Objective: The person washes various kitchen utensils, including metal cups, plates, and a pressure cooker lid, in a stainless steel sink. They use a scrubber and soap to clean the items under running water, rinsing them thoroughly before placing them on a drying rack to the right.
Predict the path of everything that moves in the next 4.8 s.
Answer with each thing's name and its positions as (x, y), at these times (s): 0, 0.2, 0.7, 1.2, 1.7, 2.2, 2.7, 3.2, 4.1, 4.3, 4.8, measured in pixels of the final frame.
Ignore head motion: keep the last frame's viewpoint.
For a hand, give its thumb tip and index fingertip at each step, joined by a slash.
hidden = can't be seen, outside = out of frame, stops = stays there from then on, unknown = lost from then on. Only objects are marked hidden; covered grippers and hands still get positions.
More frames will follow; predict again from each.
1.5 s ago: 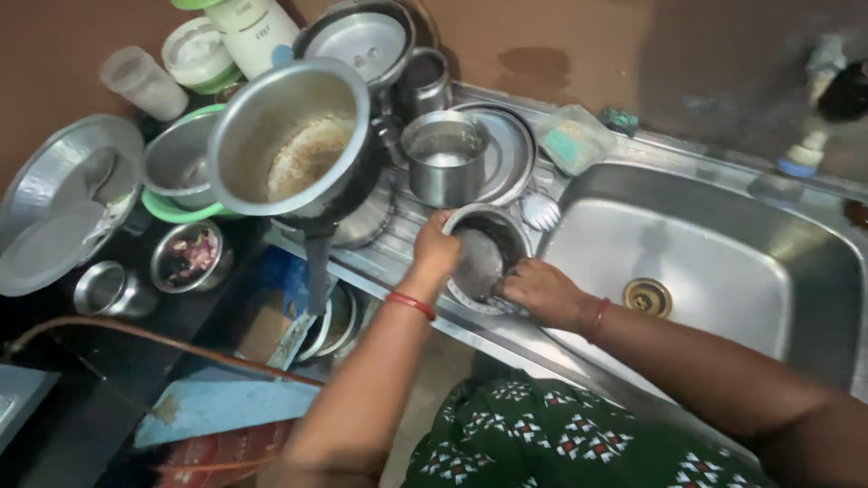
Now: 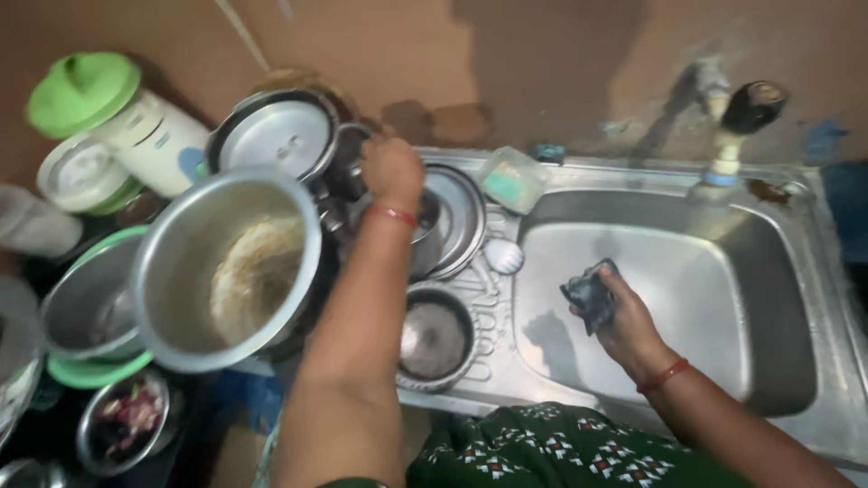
small rounded steel cup: (353, 156) (329, 157) (390, 99) (597, 213) (635, 290) (563, 268) (676, 325) (733, 330) (665, 306) (685, 338) (621, 282)
dark scrubber pad: (590, 296) (616, 305) (630, 311) (680, 328) (756, 366) (774, 361) (713, 296) (699, 265) (671, 295) (687, 283) (707, 324)
left hand: (402, 147)/(391, 142) (375, 147)/(361, 152) (408, 135)/(405, 138) (578, 266)/(578, 262) (609, 295)/(613, 291) (530, 261)/(543, 259) (632, 272)/(642, 294) (674, 263)/(668, 291) (634, 249)/(654, 281) (639, 260)/(630, 283) (557, 282)/(579, 280)
right hand: (606, 269)/(593, 272) (635, 282)/(620, 284) (654, 289)/(639, 288) (717, 300)/(676, 300) (800, 340)/(762, 338) (816, 334)/(772, 329) (702, 299)/(705, 278) (676, 313)/(697, 241) (652, 341)/(691, 264) (664, 319)/(681, 248) (676, 324)/(735, 271)

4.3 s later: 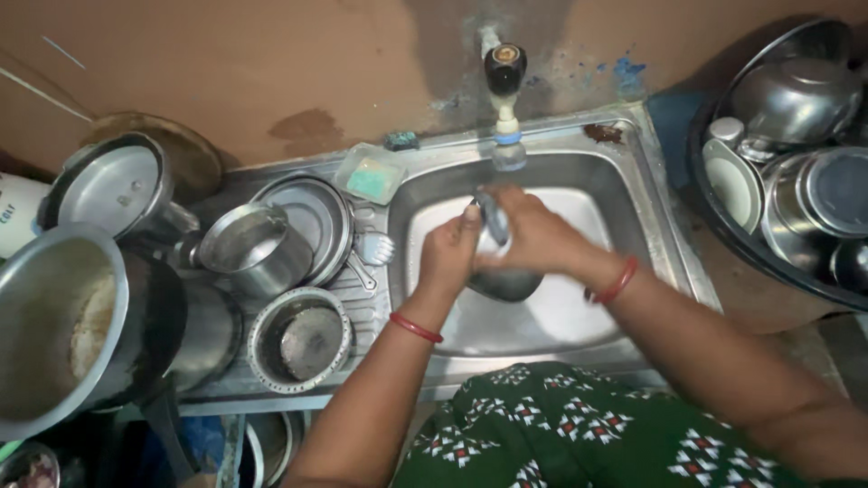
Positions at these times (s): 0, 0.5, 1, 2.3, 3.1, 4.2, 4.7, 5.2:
small rounded steel cup: (505, 268) (473, 232) (460, 234) (434, 257) (369, 285) (387, 277) (398, 274) (409, 284)
dark scrubber pad: (492, 220) (504, 252) (474, 206) hidden (397, 215) hidden hidden hidden
left hand: (462, 209)/(474, 231) (424, 245)/(447, 239) (427, 217)/(455, 219) (391, 226)/(398, 252) (385, 276)/(376, 277) (374, 278)/(375, 251) (390, 267)/(391, 247) (396, 279)/(406, 255)
right hand: (478, 256)/(484, 191) (482, 257)/(515, 201) (466, 248)/(462, 200) (429, 205)/(419, 218) (397, 228)/(387, 209) (400, 310)/(394, 306) (400, 315)/(384, 302) (411, 322)/(399, 301)

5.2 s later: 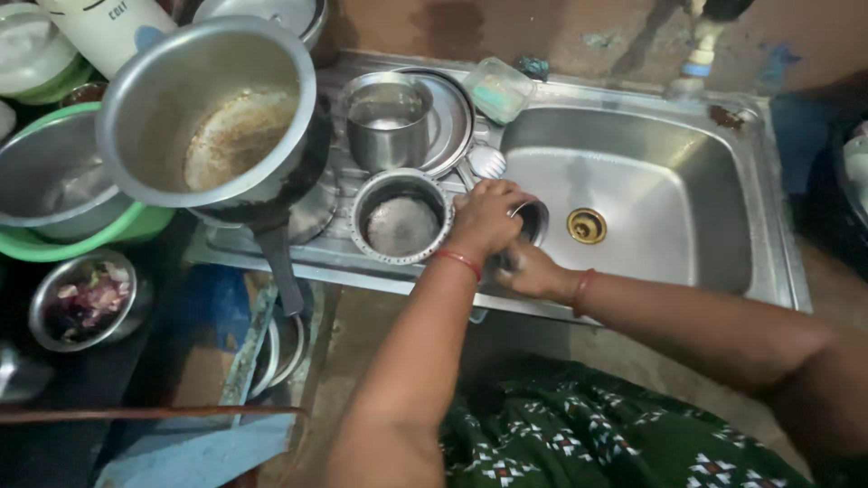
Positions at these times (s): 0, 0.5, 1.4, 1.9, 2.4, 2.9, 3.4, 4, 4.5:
small rounded steel cup: (522, 228) (524, 222) (508, 248) (518, 234) (523, 238) (521, 245) (524, 242) stops
left hand: (513, 219)/(529, 198) (520, 217)/(536, 197) (534, 216)/(527, 208) (521, 216)/(516, 205) (535, 228)/(526, 215) (540, 228)/(534, 217) (543, 235)/(533, 221) (548, 224)/(537, 212) (542, 215)/(529, 206)
right hand: (497, 269)/(489, 245) (496, 262)/(486, 246) (520, 262)/(505, 252) (482, 244)/(462, 222) (482, 254)/(461, 225) (513, 285)/(504, 262) (486, 274)/(484, 253) (493, 272)/(490, 250) (485, 278)/(487, 247)

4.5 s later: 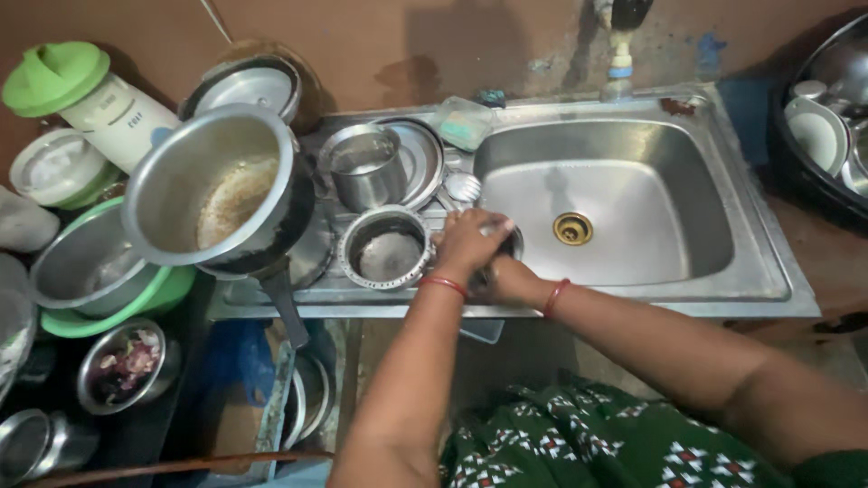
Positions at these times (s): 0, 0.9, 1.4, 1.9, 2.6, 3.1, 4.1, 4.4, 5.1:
shallow steel pot with flat rim: (387, 248) (387, 248) (387, 248) (387, 248) (387, 248) (387, 248) (373, 255) (470, 214) (614, 248)
small rounded steel cup: (499, 248) (557, 202) (561, 192) (473, 176) (470, 187) (542, 258) (541, 246) stops
dark scrubber pad: hidden (569, 197) hidden hidden (527, 170) (580, 207) (607, 211) (632, 226) (686, 226)
left hand: (508, 225)/(499, 219) (501, 172)/(524, 191) (503, 167)/(513, 186) (489, 187)/(479, 201) (483, 228)/(483, 226) (537, 287)/(535, 291) (406, 276)/(405, 283) (490, 254)/(481, 252) (621, 292)/(618, 299)
right hand: (474, 293)/(472, 264) (551, 243)/(547, 200) (549, 151)/(526, 168) (503, 164)/(473, 185) (527, 148)/(518, 151) (581, 178)/(573, 186) (594, 180)/(602, 203) (626, 204)/(615, 209) (677, 198)/(667, 208)

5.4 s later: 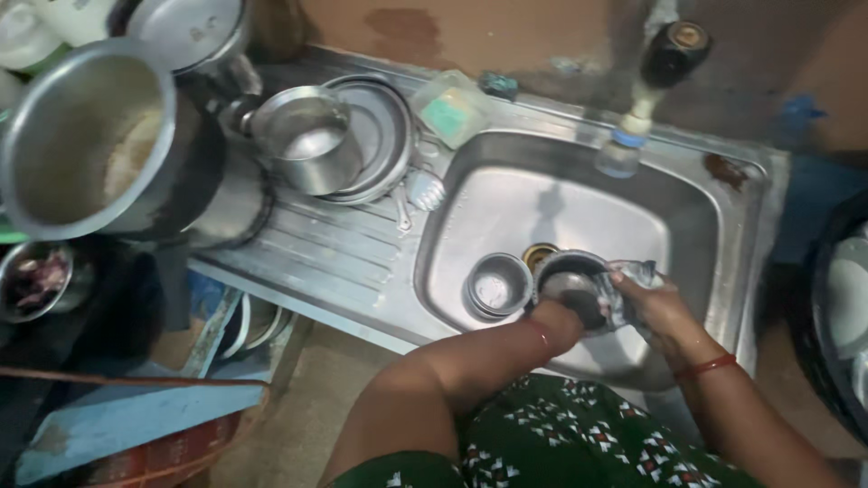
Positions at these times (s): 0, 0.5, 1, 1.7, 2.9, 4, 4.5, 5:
shallow steel pot with flat rim: (576, 291) (566, 308) stops
dark scrubber pad: (628, 291) (603, 271) (586, 269) (608, 292) (603, 281) (565, 208) (526, 143) (517, 165)
pressure cooker lid with black handle: (187, 27) (187, 27) (187, 27) (192, 4) hidden (504, 221) (518, 218) (508, 219)
left hand: (571, 333)/(568, 335) (403, 191)/(396, 165) (284, 47)/(261, 17) (260, 16)/(251, 9) unknown
right hand: (617, 272)/(608, 270) (600, 238)/(592, 256) (584, 248)/(575, 257) (605, 272)/(594, 272) (629, 253)/(592, 256) (536, 221)/(531, 200) (491, 147)/(508, 143) (499, 171)/(509, 160)

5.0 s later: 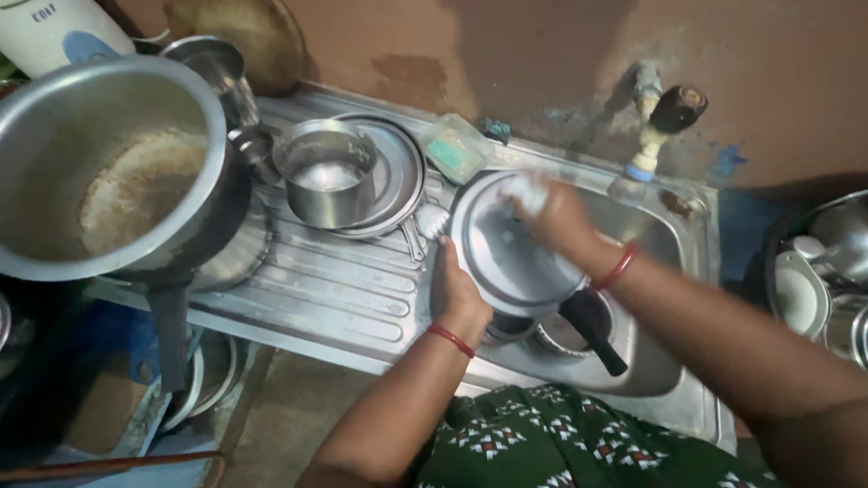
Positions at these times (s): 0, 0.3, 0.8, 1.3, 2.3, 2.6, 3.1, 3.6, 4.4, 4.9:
dark scrubber pad: (525, 194) (494, 192) (543, 242) (571, 249) (549, 242) (603, 287) (594, 290) (542, 237) (537, 230) (569, 305)
pressure cooker lid with black handle: (517, 244) (532, 247) (569, 260) (597, 270) (583, 272) (560, 258) (562, 257) (586, 281) (574, 275) (564, 264)
left hand: (442, 237)/(463, 228) (451, 236)/(469, 232) (490, 236)/(510, 249) (521, 238)/(542, 250) (507, 240)/(527, 253) (488, 237)/(521, 242) (489, 239)/(519, 242) (508, 246)/(534, 246) (505, 237)/(530, 237) (491, 242)/(518, 246)
right hand: (509, 199)/(516, 189) (479, 210)/(483, 180) (622, 159)/(645, 120) (656, 134)/(667, 101) (544, 257)/(551, 222) (579, 288)/(587, 254) (577, 286)/(586, 255) (535, 240)/(534, 221) (537, 228)/(543, 222) (558, 327)/(547, 308)

